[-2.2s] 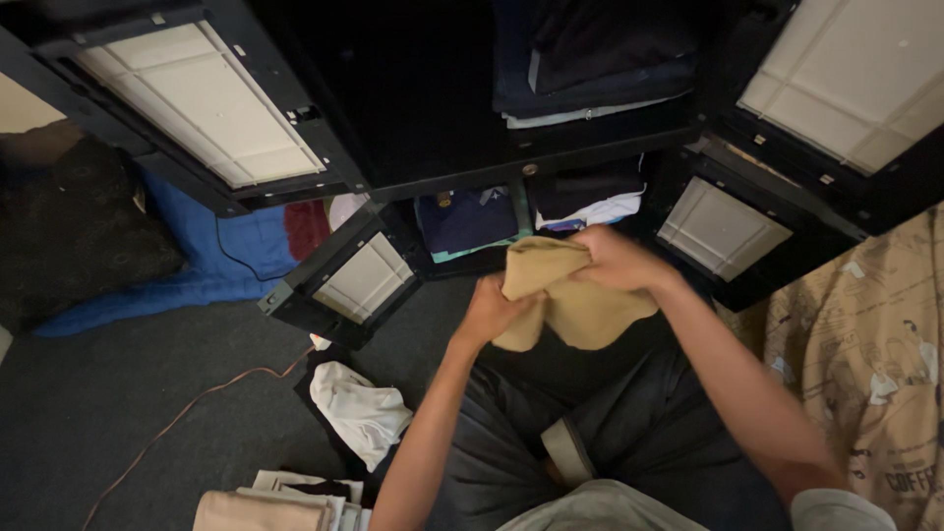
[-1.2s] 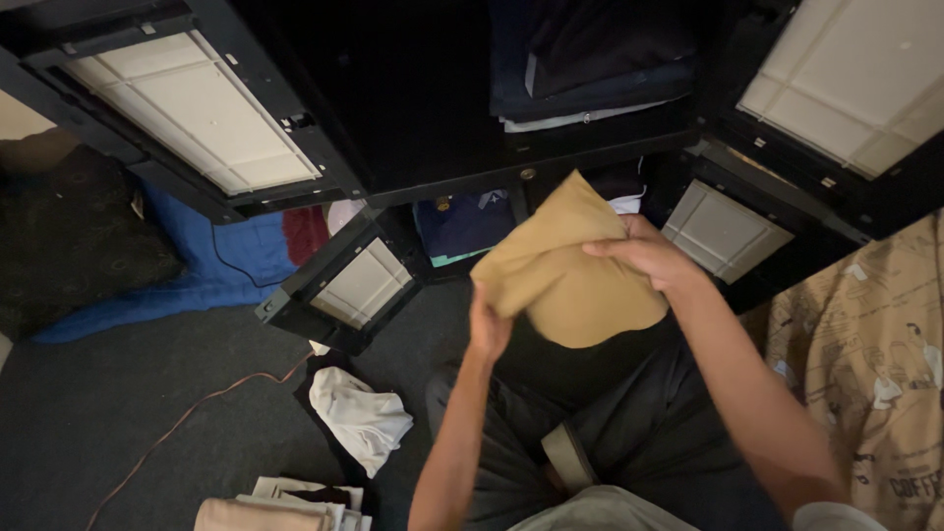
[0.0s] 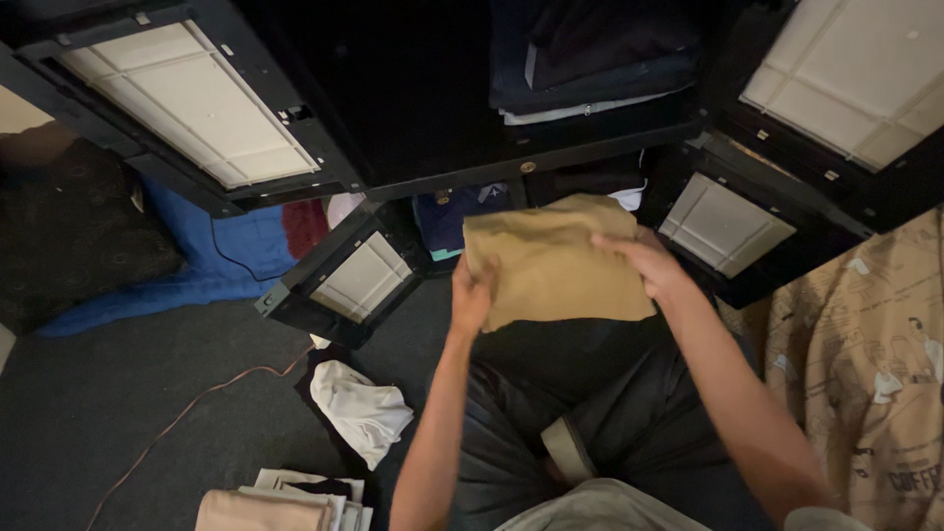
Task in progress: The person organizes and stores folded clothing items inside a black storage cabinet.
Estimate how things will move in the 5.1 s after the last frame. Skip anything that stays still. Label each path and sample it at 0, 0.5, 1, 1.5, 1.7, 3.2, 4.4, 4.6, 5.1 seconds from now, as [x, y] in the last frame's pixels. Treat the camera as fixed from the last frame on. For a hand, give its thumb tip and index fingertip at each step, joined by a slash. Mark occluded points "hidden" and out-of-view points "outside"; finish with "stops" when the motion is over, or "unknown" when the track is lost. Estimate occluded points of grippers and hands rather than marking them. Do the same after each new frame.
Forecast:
folded tan cloth: [558, 265] [538, 248] [526, 302] [535, 292] [541, 296] [520, 275] [572, 278] [570, 296] [581, 253]
left hand: [494, 257]/[493, 241] [501, 217]/[504, 198] [538, 259]/[552, 237] [541, 260]/[545, 239] [542, 281]/[534, 261] [505, 237]/[508, 229] [543, 291]/[533, 283] [561, 276]/[552, 266] [518, 261]/[509, 249]
right hand: [601, 229]/[595, 227] [608, 256]/[584, 250] [563, 267]/[557, 211] [563, 253]/[560, 236] [567, 247]/[564, 235] [580, 297]/[577, 288] [563, 244]/[555, 235] [556, 249]/[551, 243] [625, 206]/[619, 209]

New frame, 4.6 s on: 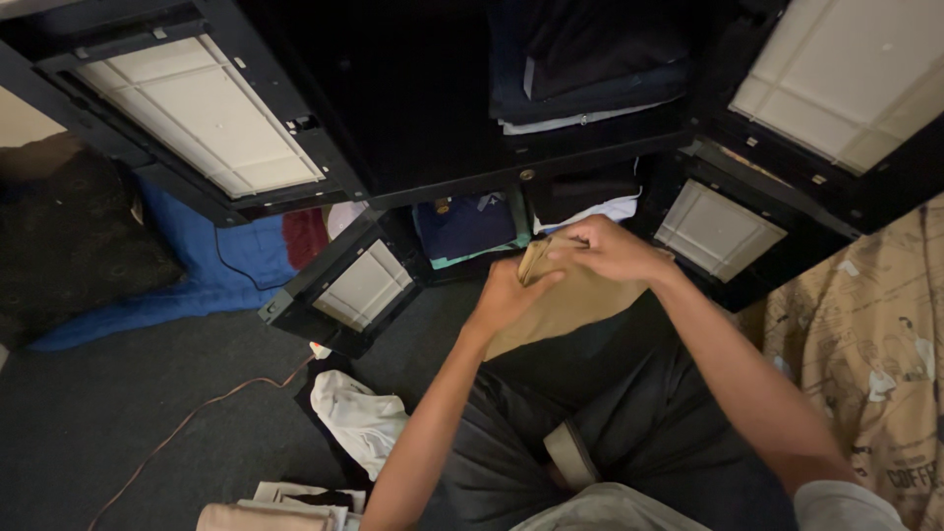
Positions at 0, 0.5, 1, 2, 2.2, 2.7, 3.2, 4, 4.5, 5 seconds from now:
folded tan cloth: [566, 299] [576, 258] [554, 265] [552, 294] [554, 289] [568, 276] [571, 295] [574, 295] [595, 280] [562, 261]
left hand: [558, 280]/[548, 271] [515, 266]/[506, 256] [497, 218]/[497, 218] [539, 272]/[520, 244] [534, 284]/[521, 257] [513, 298]/[502, 281] [525, 262]/[524, 254] [527, 252]/[510, 235] [543, 279]/[526, 254] [500, 266]/[498, 264]
right hand: [552, 254]/[547, 249] [618, 212]/[612, 215] [604, 232]/[601, 221] [547, 259]/[541, 246] [548, 269]/[543, 250] [579, 252]/[571, 233] [567, 263]/[561, 250] [556, 265]/[550, 238] [573, 242]/[566, 222] [594, 219]/[588, 203]

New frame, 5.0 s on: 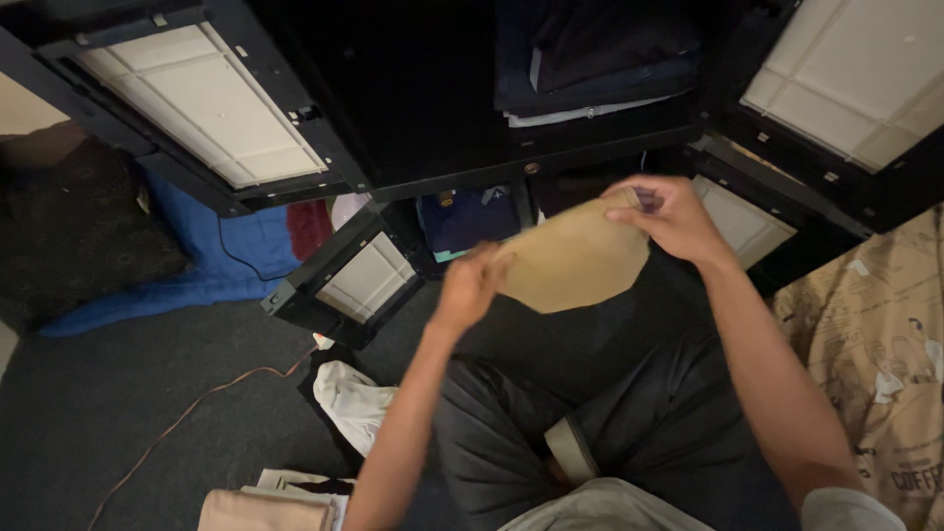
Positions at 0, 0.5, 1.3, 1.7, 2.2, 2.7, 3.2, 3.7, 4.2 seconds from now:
folded tan cloth: [574, 257] [459, 159] [465, 162] [461, 158] [434, 144] [444, 117] [439, 112] [440, 113] [423, 114]
left hand: [510, 260]/[509, 257] [394, 124]/[383, 123] [405, 110]/[403, 114] [411, 117]/[401, 84] [414, 164]/[396, 128] [449, 164]/[424, 134] [434, 165]/[403, 129] [429, 170]/[408, 138] [447, 158]/[448, 120]
right hand: [609, 214]/[603, 197] [514, 120]/[511, 104] [489, 95]/[485, 88] [486, 83]/[485, 77] [431, 167]/[435, 123] [433, 133]/[444, 90] [415, 140]/[436, 147] [464, 151]/[464, 111] [470, 158]/[475, 83]

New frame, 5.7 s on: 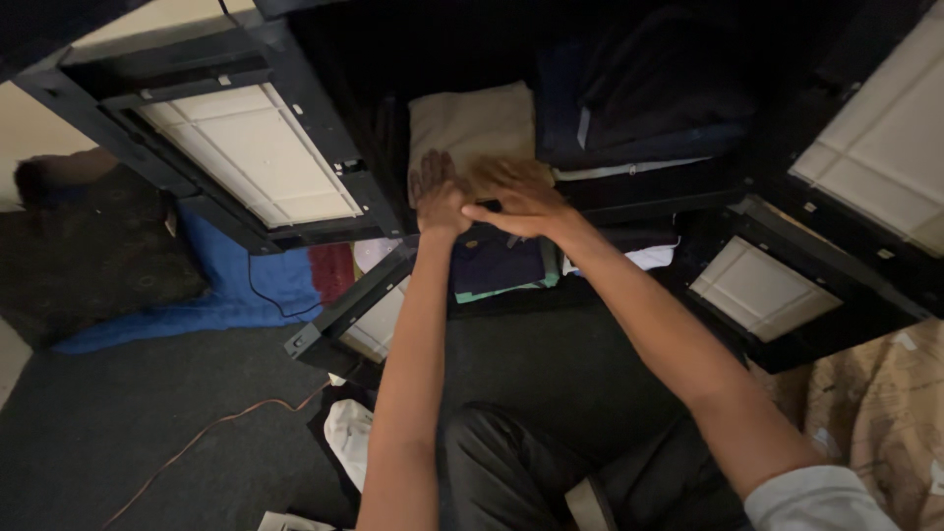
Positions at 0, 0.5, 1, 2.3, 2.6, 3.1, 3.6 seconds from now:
left hand: [468, 197]/[444, 155] [477, 191]/[457, 151] [487, 191]/[436, 166] [496, 234]/[456, 172] [493, 236]/[438, 185] [491, 232]/[443, 178] [490, 236]/[431, 189]
right hand: [466, 211]/[481, 166] [477, 187]/[511, 154] [480, 184]/[512, 153] [479, 247]/[482, 181] [477, 229]/[498, 178] [472, 223]/[494, 170] [471, 217]/[505, 170]

